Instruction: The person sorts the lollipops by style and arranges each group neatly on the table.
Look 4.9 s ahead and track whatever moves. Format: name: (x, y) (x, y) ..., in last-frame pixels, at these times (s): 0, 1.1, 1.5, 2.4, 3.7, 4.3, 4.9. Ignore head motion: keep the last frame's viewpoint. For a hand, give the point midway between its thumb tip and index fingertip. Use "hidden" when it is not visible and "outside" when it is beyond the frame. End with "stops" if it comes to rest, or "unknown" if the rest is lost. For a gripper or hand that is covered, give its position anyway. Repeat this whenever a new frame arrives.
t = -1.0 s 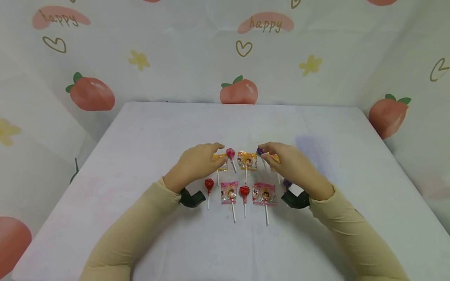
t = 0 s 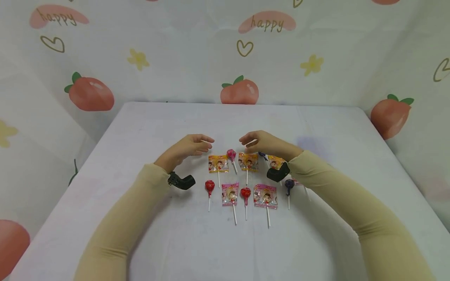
flat lollipop in orange wrapper: (218, 165) (219, 164) (219, 165) (218, 164) (216, 155) (205, 121) (202, 127)
left hand: (209, 144) (216, 162) (216, 163) (217, 163) (216, 151) (197, 118) (194, 123)
right hand: (241, 146) (240, 158) stops

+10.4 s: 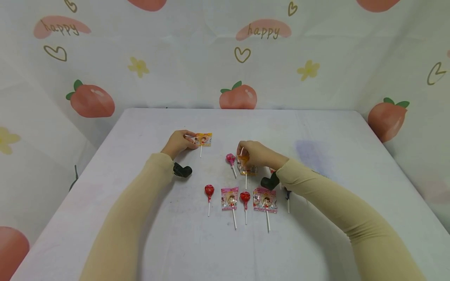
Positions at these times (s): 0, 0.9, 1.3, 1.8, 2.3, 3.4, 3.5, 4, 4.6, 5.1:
flat lollipop in orange wrapper: (245, 164) (250, 163) (249, 161) (250, 163) (249, 164) (240, 125) (237, 124) (225, 127) (222, 135) (221, 140)
right hand: (239, 162) (243, 159) (242, 159) (241, 162) (243, 163) (238, 121) (235, 119) (226, 122) (224, 129) (227, 135)

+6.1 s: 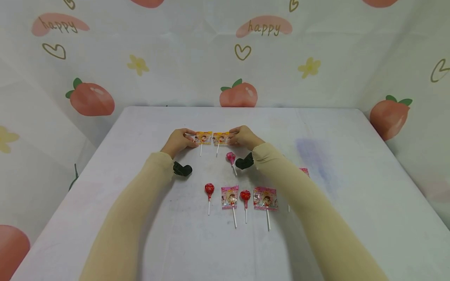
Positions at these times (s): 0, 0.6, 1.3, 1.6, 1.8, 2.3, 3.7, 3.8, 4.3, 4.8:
right hand: (226, 137) (225, 137) (225, 137) (225, 137) (225, 137) (225, 137) (265, 108) (270, 113) (277, 143) (275, 160)

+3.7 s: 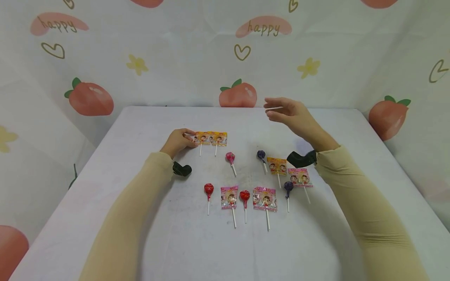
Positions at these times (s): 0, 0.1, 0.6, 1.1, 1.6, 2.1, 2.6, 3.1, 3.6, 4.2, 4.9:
flat lollipop in orange wrapper: (277, 166) (277, 166) (277, 166) (277, 166) (276, 166) (276, 165) (279, 158) (281, 152) (282, 139) (274, 118) (253, 107)
right hand: (264, 108) (270, 113) (277, 143) (275, 160) (272, 165) (271, 166) (274, 157) (276, 150) (279, 134) (274, 111) (254, 102)

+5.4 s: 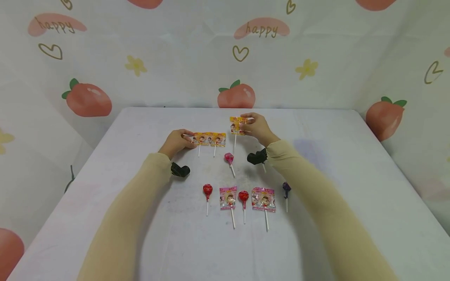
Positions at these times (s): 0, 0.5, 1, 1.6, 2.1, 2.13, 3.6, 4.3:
flat lollipop in orange wrapper: (238, 126) (235, 137) stops
right hand: (238, 120) (236, 131) (236, 133) (237, 135) (237, 136) (237, 136) (237, 130) (278, 109)

